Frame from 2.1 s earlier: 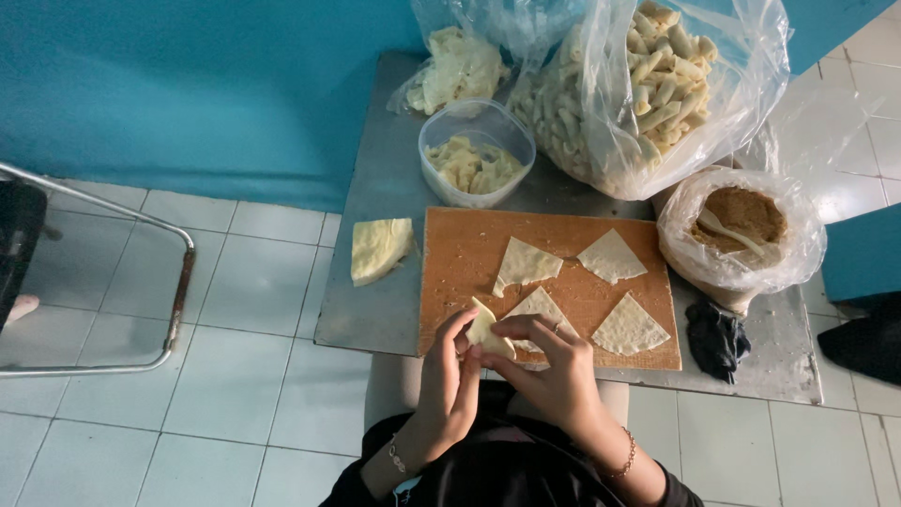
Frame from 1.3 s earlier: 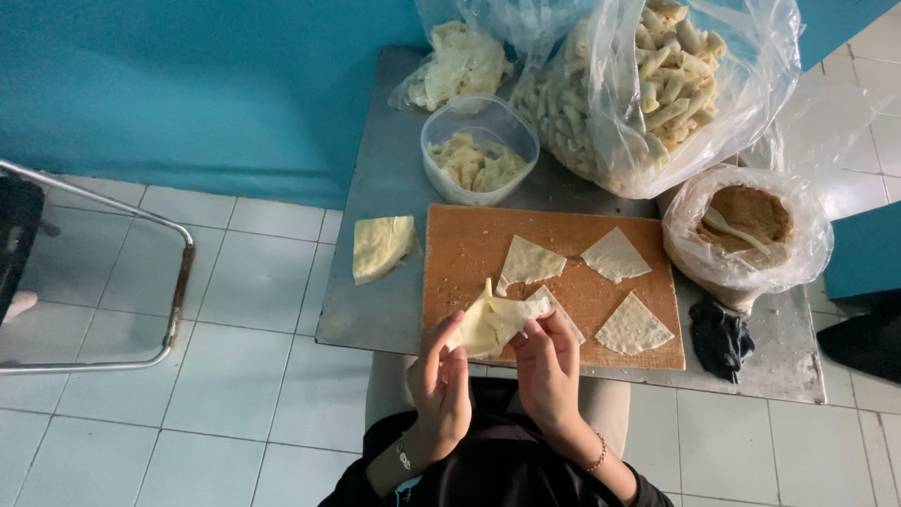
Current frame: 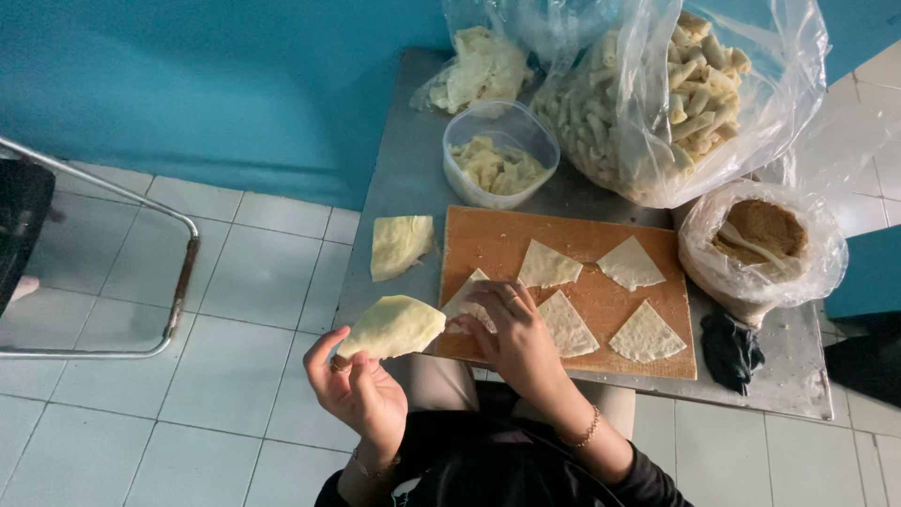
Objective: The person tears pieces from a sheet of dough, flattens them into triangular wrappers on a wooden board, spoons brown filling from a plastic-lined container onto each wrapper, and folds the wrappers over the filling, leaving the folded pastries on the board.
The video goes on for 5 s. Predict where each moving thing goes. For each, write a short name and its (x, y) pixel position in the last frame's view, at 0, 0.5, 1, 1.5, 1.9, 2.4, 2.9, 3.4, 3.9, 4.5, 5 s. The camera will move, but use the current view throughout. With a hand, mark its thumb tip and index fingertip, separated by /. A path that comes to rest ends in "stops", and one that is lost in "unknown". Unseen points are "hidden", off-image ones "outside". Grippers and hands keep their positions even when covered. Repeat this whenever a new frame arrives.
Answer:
thin stack of dough wrappers: (393, 327) (412, 326) (505, 320) (504, 324) (505, 346) (516, 348) stops
left hand: (360, 352)/(339, 334) (381, 345)/(362, 322) (483, 339)/(477, 299) (512, 361)/(485, 297) (506, 354)/(491, 304) (523, 365)/(519, 324) (515, 364)/(505, 312) (494, 352)/(489, 306) (499, 363)/(494, 323) (506, 357)/(499, 311) (519, 361)/(513, 312)
right hand: (474, 317)/(476, 297) (556, 254)/(563, 250) (516, 348)/(534, 305) (523, 350)/(520, 337) (530, 349)/(523, 351) (533, 359)/(529, 352) (526, 363)/(521, 355) (540, 333)/(531, 332) (531, 333)/(538, 338) (558, 340)/(557, 326) (534, 365)/(523, 336)

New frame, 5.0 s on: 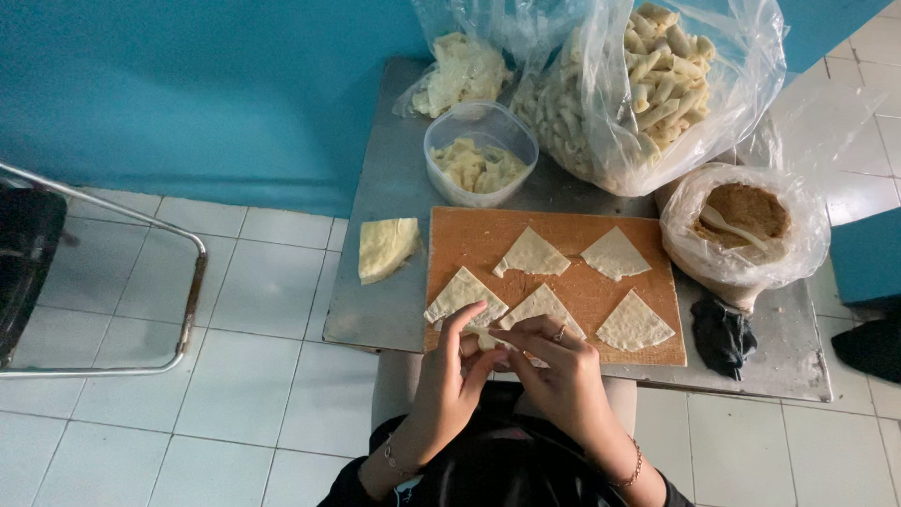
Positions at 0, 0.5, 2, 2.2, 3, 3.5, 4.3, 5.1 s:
thin stack of dough wrappers: (487, 342) (499, 353) (423, 340) (432, 331) (456, 334) (479, 322) (444, 331) (390, 238)
torn piece of dough sheet: hidden (573, 300) hidden outside hidden hidden hidden hidden
left hand: (495, 352)/(485, 304) (479, 363)/(465, 329) (387, 349)/(366, 323) (397, 344)/(375, 315) (426, 335)/(405, 320) (454, 318)/(451, 299) (409, 312)/(412, 292) (368, 239)/(354, 226)
right hand: (509, 355)/(497, 327) (597, 293)/(577, 287) unknown

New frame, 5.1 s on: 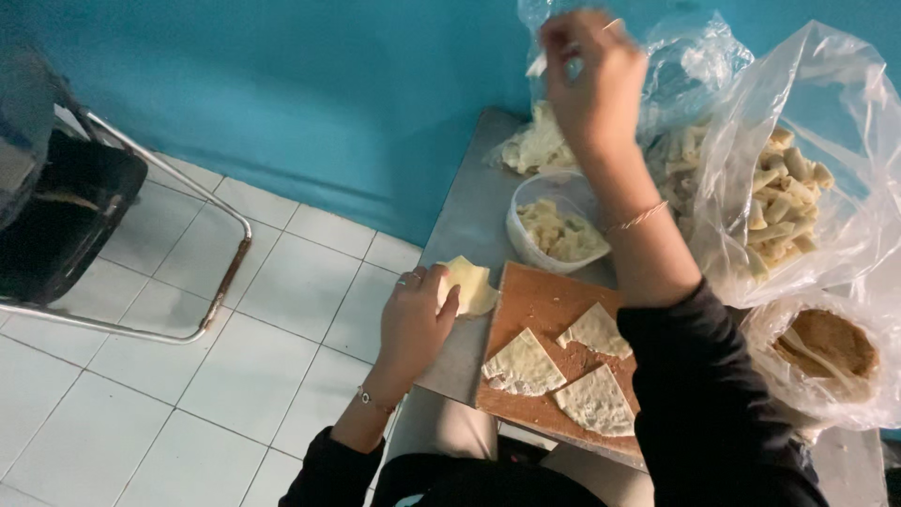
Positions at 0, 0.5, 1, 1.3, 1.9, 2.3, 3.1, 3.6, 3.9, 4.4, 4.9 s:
triangular dough wrapper: (597, 401) (597, 401) (597, 401) (597, 401) (597, 401) (612, 412) (616, 412) (617, 414) (615, 412) stops
pale plastic spoon: hidden hidden (828, 356) (864, 349) (848, 355) (778, 392) (659, 437) (849, 392) (843, 365) stops
left hand: (455, 288)/(445, 273) (537, 368)/(534, 339) (552, 370)/(560, 368) (583, 415)/(577, 393) (604, 419)/(607, 407) (594, 421)/(599, 396) (598, 431)/(596, 412) (588, 427)/(584, 404) (589, 427)/(584, 407) (586, 425)/(582, 409) (576, 424)/(581, 411)
right hand: (546, 46)/(544, 39) (867, 314)/(857, 294) (856, 386)/(866, 385) outside outside (857, 426)/(850, 412) (722, 480)/(719, 459) outside outside/(900, 380) (549, 235)/(559, 232) (624, 264)/(619, 255)

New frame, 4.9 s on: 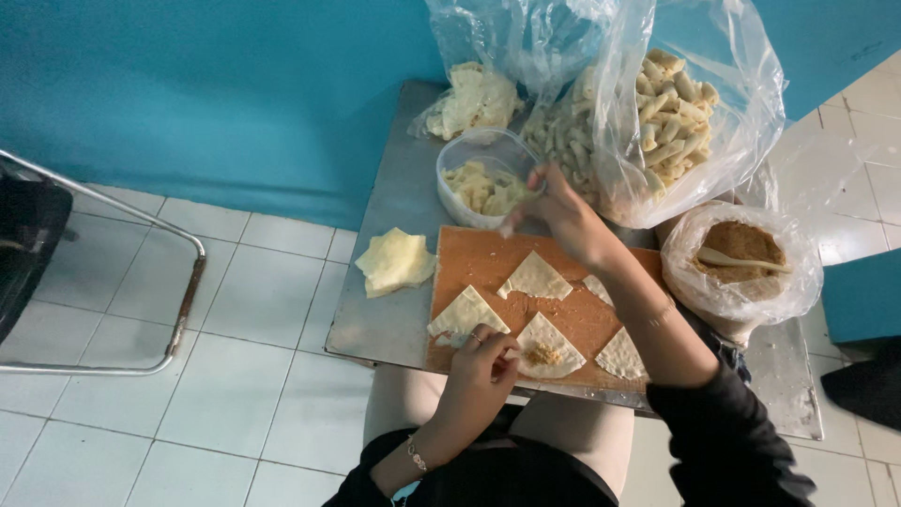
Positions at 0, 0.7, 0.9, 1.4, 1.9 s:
left hand: (515, 362)/(516, 349) (514, 361)/(525, 338) (517, 358)/(527, 336) (514, 362)/(529, 335) (521, 340)/(515, 286)
right hand: (533, 203)/(528, 195) (584, 364)/(551, 336) (594, 359)/(560, 320) (579, 355)/(547, 325) (571, 290)/(559, 251)

